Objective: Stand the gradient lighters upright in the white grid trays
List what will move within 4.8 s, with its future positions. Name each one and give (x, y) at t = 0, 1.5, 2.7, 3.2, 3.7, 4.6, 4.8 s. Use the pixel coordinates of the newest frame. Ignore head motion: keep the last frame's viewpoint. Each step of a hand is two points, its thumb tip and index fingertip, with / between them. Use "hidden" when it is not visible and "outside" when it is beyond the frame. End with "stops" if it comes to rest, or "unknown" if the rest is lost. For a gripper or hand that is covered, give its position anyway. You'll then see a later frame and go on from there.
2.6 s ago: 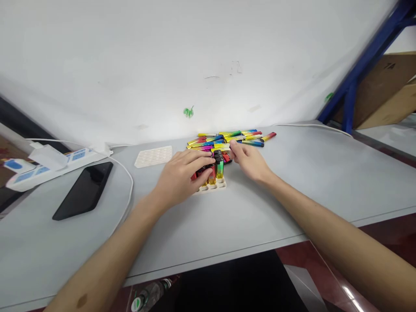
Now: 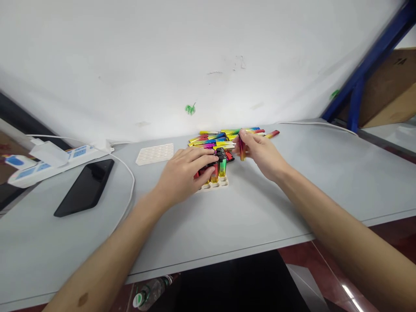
magenta-gold gradient lighter: (242, 147) (224, 169) stops
blue-gold gradient lighter: (259, 141) (259, 141) (263, 137) (244, 145) (247, 146) (241, 148) (242, 149)
left hand: (212, 168)/(218, 161) (212, 170)/(224, 161) (207, 171)/(206, 152) stops
right hand: (240, 127)/(237, 146) (218, 169)/(231, 168) (263, 133)/(267, 132) (243, 131)/(241, 152) (244, 130)/(249, 156) (237, 134)/(246, 159) (239, 135)/(246, 159)

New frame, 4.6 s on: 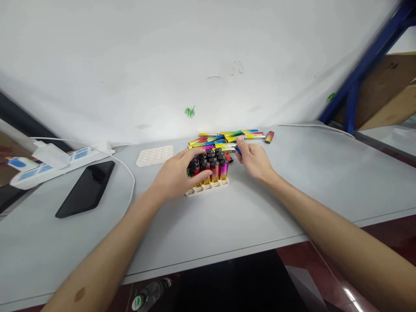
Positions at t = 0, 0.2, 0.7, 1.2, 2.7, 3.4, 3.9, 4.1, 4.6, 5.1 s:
blue-gold gradient lighter: (239, 151) (239, 151) (241, 150) (251, 138) (196, 184) (185, 179) stops
blue-gold gradient lighter: (240, 150) (240, 150) (240, 150) (240, 150) (240, 150) (241, 150) (242, 150) (243, 152) (256, 142) (251, 141)
left hand: (209, 171)/(205, 151) (209, 171)/(205, 151) (209, 174)/(206, 149) (197, 190)/(190, 147) (196, 200)/(200, 164) (201, 191)/(203, 168) stops
right hand: (235, 137)/(244, 161) (237, 137)/(244, 161) (240, 140)/(244, 160) (253, 126)/(242, 142) (195, 189)/(201, 182) (233, 151)/(228, 142) (245, 154)/(246, 147) (245, 154)/(248, 151) (248, 130)/(251, 135) (251, 123)/(246, 142)

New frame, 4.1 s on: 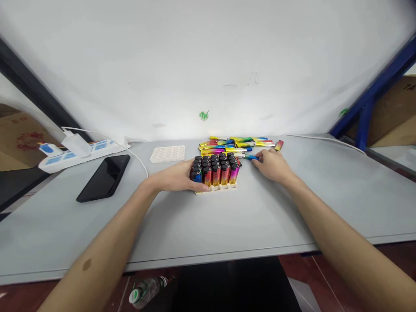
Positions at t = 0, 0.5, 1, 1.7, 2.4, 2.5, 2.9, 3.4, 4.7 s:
blue-gold gradient lighter: (252, 158) (266, 149) (262, 148) (258, 157) (256, 157) (257, 158) (256, 158) (255, 156) (211, 180)
right hand: (253, 160)/(256, 158) (260, 137)/(261, 142) (263, 130)/(257, 148) (255, 146)/(258, 160) (253, 141)/(257, 161) (252, 145)/(257, 161) (252, 146)/(247, 156) (248, 143)/(246, 152) (212, 185)/(213, 178)

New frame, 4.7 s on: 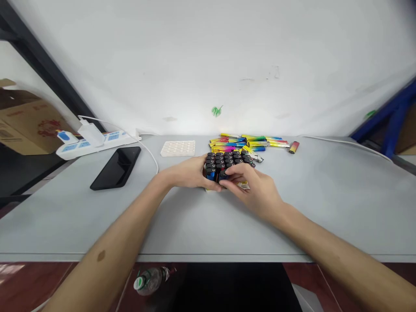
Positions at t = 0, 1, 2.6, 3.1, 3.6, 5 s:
silver-gold gradient lighter: (256, 157) (256, 157) hidden (270, 155) (267, 158) (272, 166)
right hand: (225, 183)/(227, 176) (263, 150)/(259, 147) unknown

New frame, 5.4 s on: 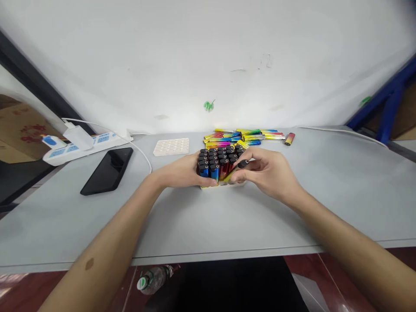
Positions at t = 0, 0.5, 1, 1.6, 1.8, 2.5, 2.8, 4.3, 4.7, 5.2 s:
silver-gold gradient lighter: (235, 172) (229, 174) (226, 173) stops
silver-gold gradient lighter: (248, 147) (248, 147) (248, 147) (248, 147) (248, 147) (249, 147) (271, 147) (266, 152) (269, 149) (268, 147)
right hand: (230, 176)/(240, 170) (222, 181)/(231, 176) (218, 179)/(233, 180) (253, 144)/(263, 162) (256, 148)/(260, 155) (251, 151)/(257, 151) (264, 132)/(266, 135) (260, 131)/(260, 147) (272, 125)/(265, 151) (266, 137)/(271, 154)

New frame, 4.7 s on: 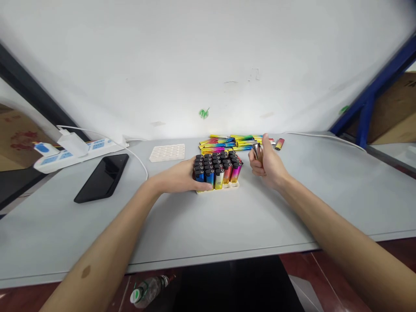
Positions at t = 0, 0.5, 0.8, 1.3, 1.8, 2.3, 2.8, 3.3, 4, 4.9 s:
silver-gold gradient lighter: (259, 154) (258, 153) (257, 153) (256, 155) (258, 153) (247, 162) (231, 177) stops
red gradient lighter: hidden hidden hidden hidden hidden hidden hidden hidden (242, 160) (253, 151)
right hand: (262, 133)/(256, 156) (256, 143)/(262, 159) (258, 136)/(260, 160) (254, 144)/(259, 162) (259, 136)/(250, 152) (246, 155)/(251, 161) (228, 185)/(229, 178) (239, 155)/(243, 161) (241, 160)/(246, 164) (252, 142)/(248, 153)

